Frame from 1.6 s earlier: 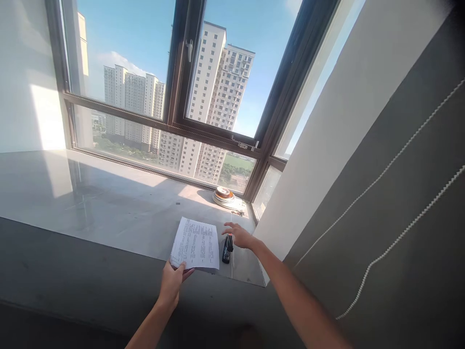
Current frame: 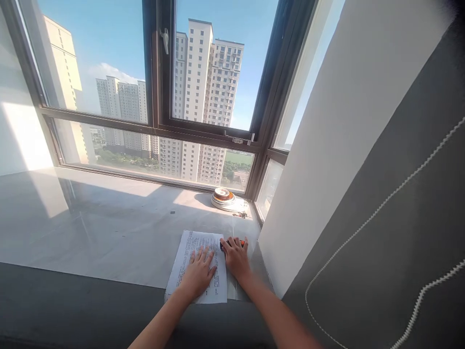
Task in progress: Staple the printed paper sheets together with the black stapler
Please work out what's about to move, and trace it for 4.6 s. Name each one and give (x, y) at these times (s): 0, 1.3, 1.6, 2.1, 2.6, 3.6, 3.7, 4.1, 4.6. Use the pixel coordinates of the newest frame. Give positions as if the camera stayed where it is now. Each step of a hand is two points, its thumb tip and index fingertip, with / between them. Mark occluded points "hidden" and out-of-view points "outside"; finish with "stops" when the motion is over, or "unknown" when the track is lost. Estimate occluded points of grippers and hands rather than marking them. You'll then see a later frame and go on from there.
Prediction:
black stapler: (228, 244) (213, 248) (208, 252) (206, 254) (198, 244) (206, 255) (215, 253) stops
left hand: (216, 265)/(214, 251) (191, 257)/(196, 247) (183, 255)/(189, 244) (187, 241)/(189, 238) (172, 234)/(182, 236) (194, 256)/(193, 263) (194, 257)/(192, 267) (193, 252)/(196, 257) (194, 253)/(192, 264)
right hand: (224, 247)/(218, 239) (211, 253)/(217, 242) (205, 254)/(207, 244) (214, 254)/(207, 247) (206, 252)/(194, 241) (199, 259)/(194, 245) (195, 262)/(184, 259) (210, 243)/(204, 244) (229, 228)/(226, 231)

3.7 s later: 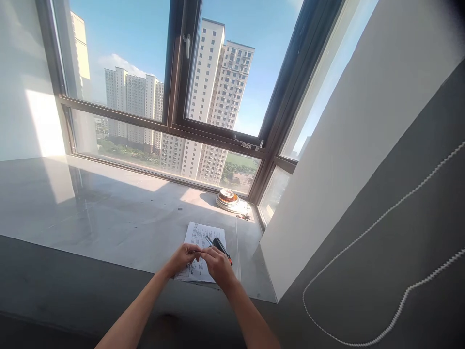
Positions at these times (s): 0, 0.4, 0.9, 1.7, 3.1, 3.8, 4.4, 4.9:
small strip of staples: (179, 208) (179, 208) (179, 208) (179, 208) hidden (197, 242) (206, 244) (207, 245)
left hand: (204, 252)/(200, 262) (203, 248)/(204, 253) (203, 249)/(200, 259) (179, 217)/(182, 214) (177, 233)/(179, 235) (199, 243)/(201, 242) (210, 245)/(211, 245) (210, 247)/(212, 246)
right hand: (205, 257)/(194, 254) (218, 242)/(213, 241) (234, 229)/(230, 232) (239, 242)/(233, 240) unknown

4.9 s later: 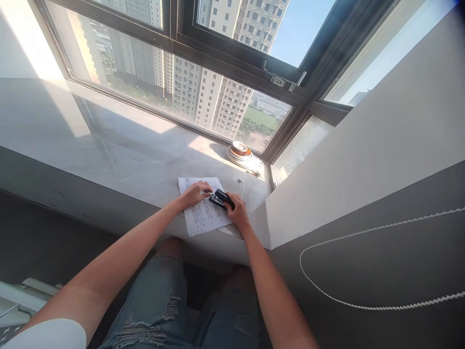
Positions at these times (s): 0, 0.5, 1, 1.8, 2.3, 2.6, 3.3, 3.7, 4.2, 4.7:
printed paper sheets: (205, 206) (205, 206) (205, 206) (205, 206) (219, 203) (228, 201) stops
black stapler: (222, 201) (222, 201) (223, 199) (224, 195) (229, 198) (220, 195) (233, 203) stops
left hand: (212, 194)/(214, 194) (210, 194)/(211, 193) (213, 199)/(213, 184) (219, 198)/(220, 189) (200, 194)/(204, 186) (198, 190)/(200, 184) (151, 174)/(154, 168) (151, 173)/(155, 169) (147, 170)/(153, 169) (143, 167)/(150, 166)
right hand: (226, 202)/(223, 193) (225, 202)/(223, 193) (227, 201)/(223, 193) (227, 199)/(226, 191) (230, 199)/(231, 192) (222, 196)/(223, 190) (232, 189)/(233, 181) (213, 173)/(215, 167) (188, 165)/(191, 157) (196, 175)/(199, 167)

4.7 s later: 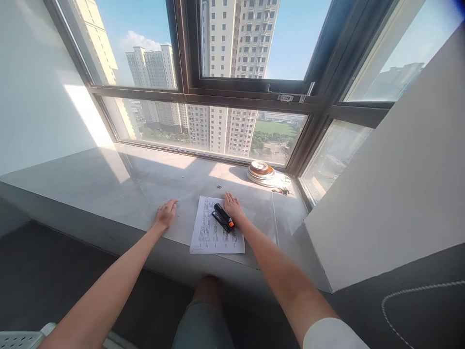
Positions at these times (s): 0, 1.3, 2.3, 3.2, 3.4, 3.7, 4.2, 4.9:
printed paper sheets: (217, 226) (217, 226) (252, 235) (241, 242) (239, 242) (235, 241) (236, 241) (239, 239)
black stapler: (223, 218) (223, 218) (261, 211) (271, 195) (268, 197) (266, 200) stops
left hand: (174, 205)/(179, 202) (188, 203)/(190, 200) (250, 199)/(248, 200) (253, 205)/(251, 209) (254, 206)/(254, 207) stops
right hand: (222, 204)/(224, 194) (248, 204)/(250, 196) (256, 201)/(264, 207) (272, 199)/(267, 192) (267, 199)/(265, 196) (267, 201)/(266, 200) (270, 207)/(263, 206) (263, 196)/(261, 193)

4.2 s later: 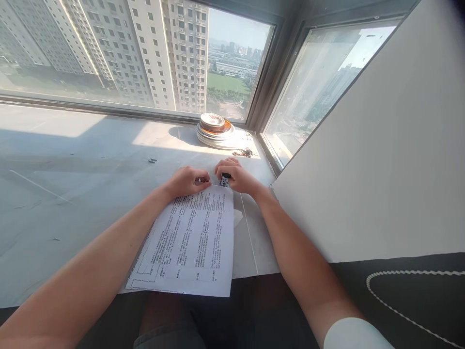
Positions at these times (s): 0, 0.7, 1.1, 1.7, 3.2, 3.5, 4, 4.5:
printed paper sheets: (189, 238) (192, 235) (190, 236) (192, 236) (207, 216) (204, 218) (194, 222) (194, 222)
black stapler: (225, 177) (224, 173) (225, 172) (224, 173) (211, 181) (209, 186) stops
left hand: (209, 184)/(206, 185) (211, 185)/(208, 184) (211, 187)/(208, 185) (211, 186)/(209, 185) (193, 168)/(201, 170) (190, 167)/(199, 168) (185, 166)/(192, 167) (183, 165)/(190, 168)
right hand: (230, 180)/(221, 181) (219, 167)/(215, 162) (217, 175)/(215, 159) (216, 173)/(213, 166) (208, 184)/(217, 178) (205, 187)/(208, 179) (200, 189)/(204, 180) (202, 182)/(204, 177)

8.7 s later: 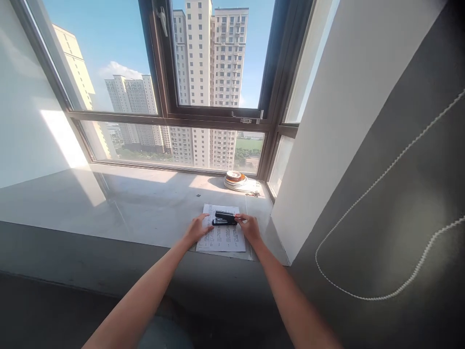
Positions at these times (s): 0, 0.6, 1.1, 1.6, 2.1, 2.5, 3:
black stapler: (225, 219) (225, 220) (223, 215) (201, 212) (220, 212) (224, 219) (225, 218)
left hand: (213, 227)/(211, 215) (216, 227)/(210, 213) (190, 210)/(196, 209) (187, 211)/(194, 211) (194, 212)/(198, 211) (207, 218)/(208, 220) (207, 221)/(208, 223)
right hand: (235, 217)/(233, 216) (233, 219)/(235, 213) (223, 218)/(222, 213) (207, 213)/(197, 212) (223, 215)/(220, 210) (220, 220)/(222, 212) (209, 225)/(207, 226)

